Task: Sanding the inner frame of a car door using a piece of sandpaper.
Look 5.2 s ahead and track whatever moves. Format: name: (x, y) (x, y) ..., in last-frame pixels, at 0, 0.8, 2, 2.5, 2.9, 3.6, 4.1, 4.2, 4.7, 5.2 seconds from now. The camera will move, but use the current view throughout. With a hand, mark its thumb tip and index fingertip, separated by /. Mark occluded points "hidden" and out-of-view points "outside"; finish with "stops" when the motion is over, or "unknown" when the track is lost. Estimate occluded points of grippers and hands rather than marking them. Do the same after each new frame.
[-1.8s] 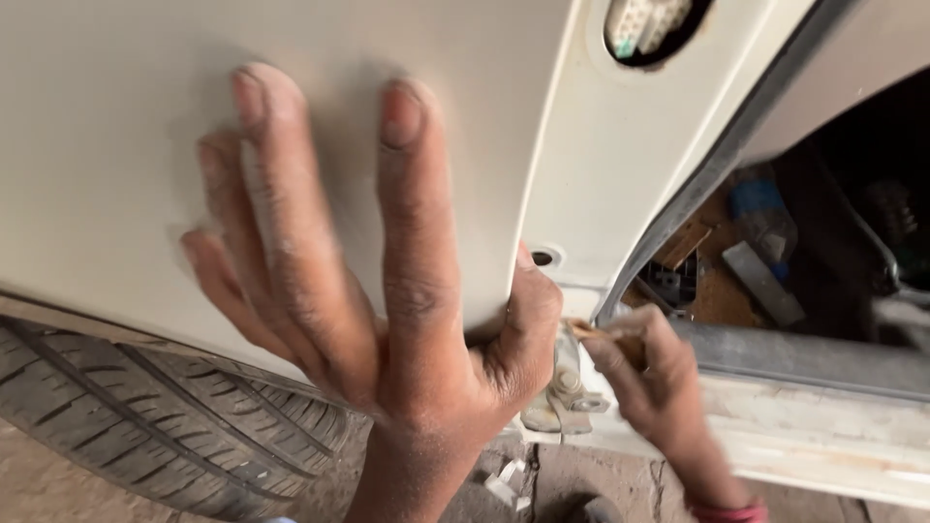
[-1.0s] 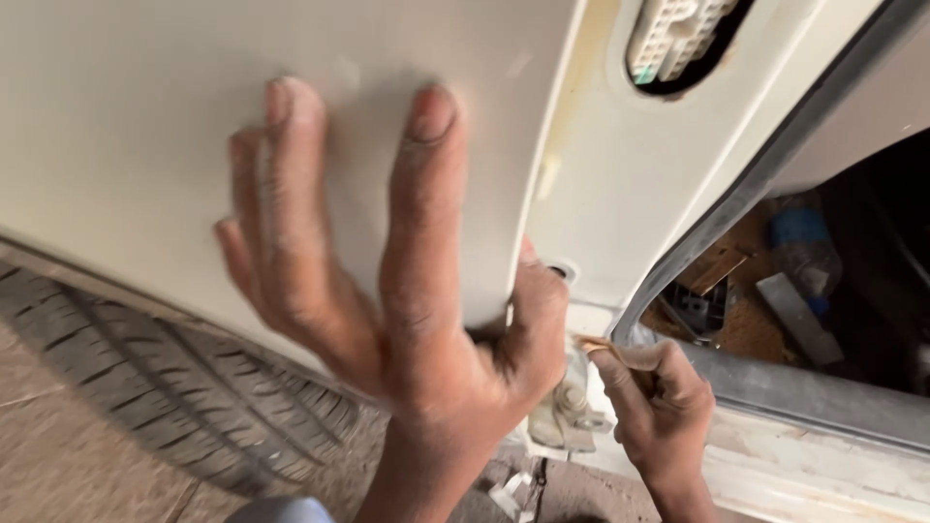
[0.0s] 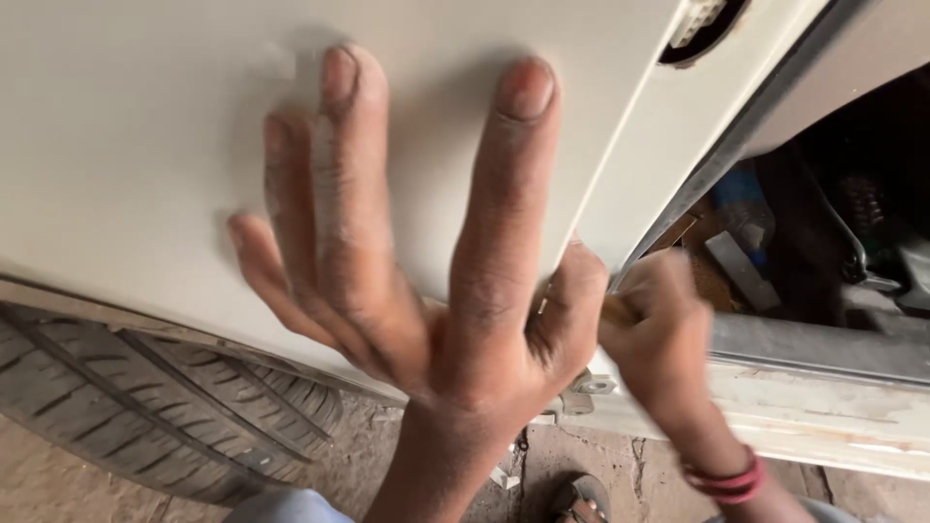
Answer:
folded tan sandpaper: (616, 309) (609, 277) (658, 311) (652, 302) (629, 281) (624, 293) (590, 297) (628, 295) (619, 303) (597, 303)
left hand: (548, 197)/(534, 100) (565, 199)/(542, 91) (602, 221)/(547, 118) (611, 222)/(555, 118) (572, 213)/(491, 123) (579, 197)/(482, 118) (544, 177)/(454, 99) (541, 181)/(453, 96) (550, 173)/(524, 56) (592, 182)/(550, 54)
right hand: (602, 292)/(647, 289) (566, 287)/(742, 161) (621, 309)/(733, 185) (609, 294)/(749, 192) (590, 290)/(745, 169) (599, 289)/(668, 179) (572, 299)/(697, 198) (597, 307)/(696, 203) (600, 309)/(749, 211) (557, 313)/(728, 220)

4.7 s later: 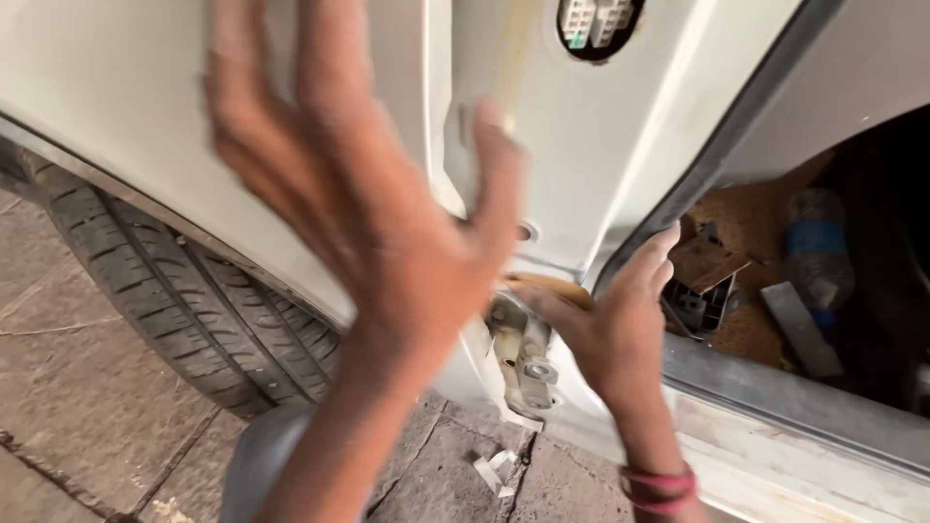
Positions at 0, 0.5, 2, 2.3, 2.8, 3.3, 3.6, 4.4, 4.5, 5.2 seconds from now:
folded tan sandpaper: (555, 289) (535, 285) (571, 311) (566, 300) (576, 291) (647, 290) (647, 286) hidden hidden (566, 334)
left hand: (424, 132)/(304, 18) (453, 142)/(334, 21) (458, 115)/outside (463, 119)/(324, 12) (455, 88)/outside (515, 170)/(507, 145) (580, 194)/(570, 170) (551, 156)/(564, 138) (527, 149)/(543, 130) (557, 277)/(574, 241)
right hand: (536, 291)/(692, 222) (500, 289)/(663, 224) (543, 311)/(659, 227) (535, 306)/(655, 211) (549, 284)/(668, 223) (671, 251)/(650, 258) (666, 265)/(655, 275) (571, 328)/(581, 336) (571, 333)/(581, 330) (559, 374)/(579, 331)

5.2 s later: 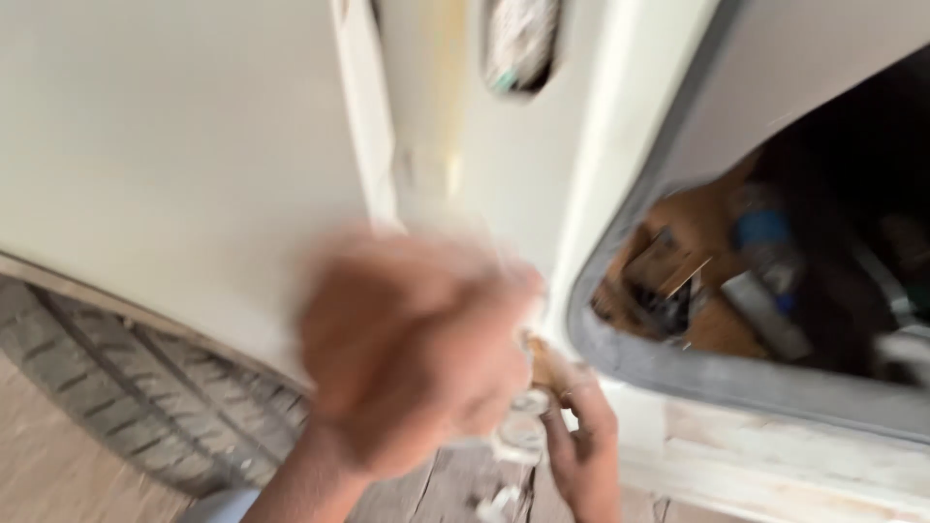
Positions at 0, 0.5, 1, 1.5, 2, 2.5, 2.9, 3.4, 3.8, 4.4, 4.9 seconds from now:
folded tan sandpaper: (543, 360) (594, 399) (569, 394) (565, 395) (571, 386) (582, 395) (582, 405) (568, 384) (555, 384) (575, 386) (564, 374)
left hand: (499, 311)/(507, 271) (516, 383)/(515, 375) (509, 377)/(513, 371) (523, 382)/(522, 378) (519, 357)/(521, 356) (539, 379)/(540, 378) (560, 392)/(559, 382) (543, 373)/(548, 359) (512, 354)/(521, 332) (529, 353)/(526, 348) (526, 351)/(520, 349)
right hand: (543, 404)/(556, 356) (564, 406)/(582, 386) (560, 395)/(564, 380) (555, 396)/(559, 383) (545, 378)/(553, 373) (571, 391)/(572, 379) (566, 401)/(569, 395) (563, 391)/(568, 398) (554, 378)/(563, 379) (570, 393)/(578, 390) (584, 410)/(598, 405)

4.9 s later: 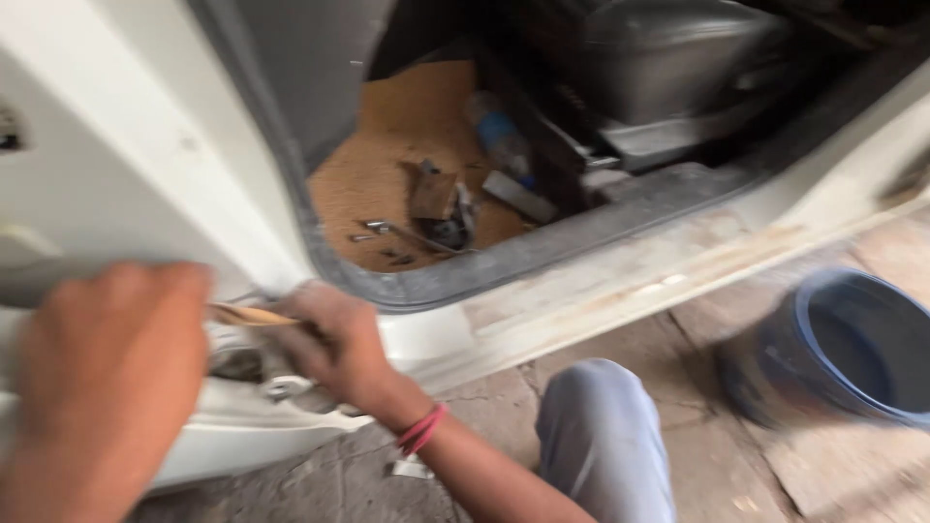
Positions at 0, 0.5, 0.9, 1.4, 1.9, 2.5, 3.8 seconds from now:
folded tan sandpaper: (256, 315) (272, 337) (267, 333) (268, 322) (260, 315) (293, 337) (389, 247)
left hand: (201, 316)/(202, 317) (211, 312)/(202, 312) (213, 313)/(196, 309) (210, 316)/(202, 320) (225, 322)/(220, 317) (236, 332)/(225, 322) outside
right hand: (292, 332)/(299, 323) (265, 331)/(267, 332) (269, 333)/(273, 332) (277, 329)/(282, 329) (283, 329)/(303, 335) (292, 343)/(306, 348) (391, 265)/(378, 232)

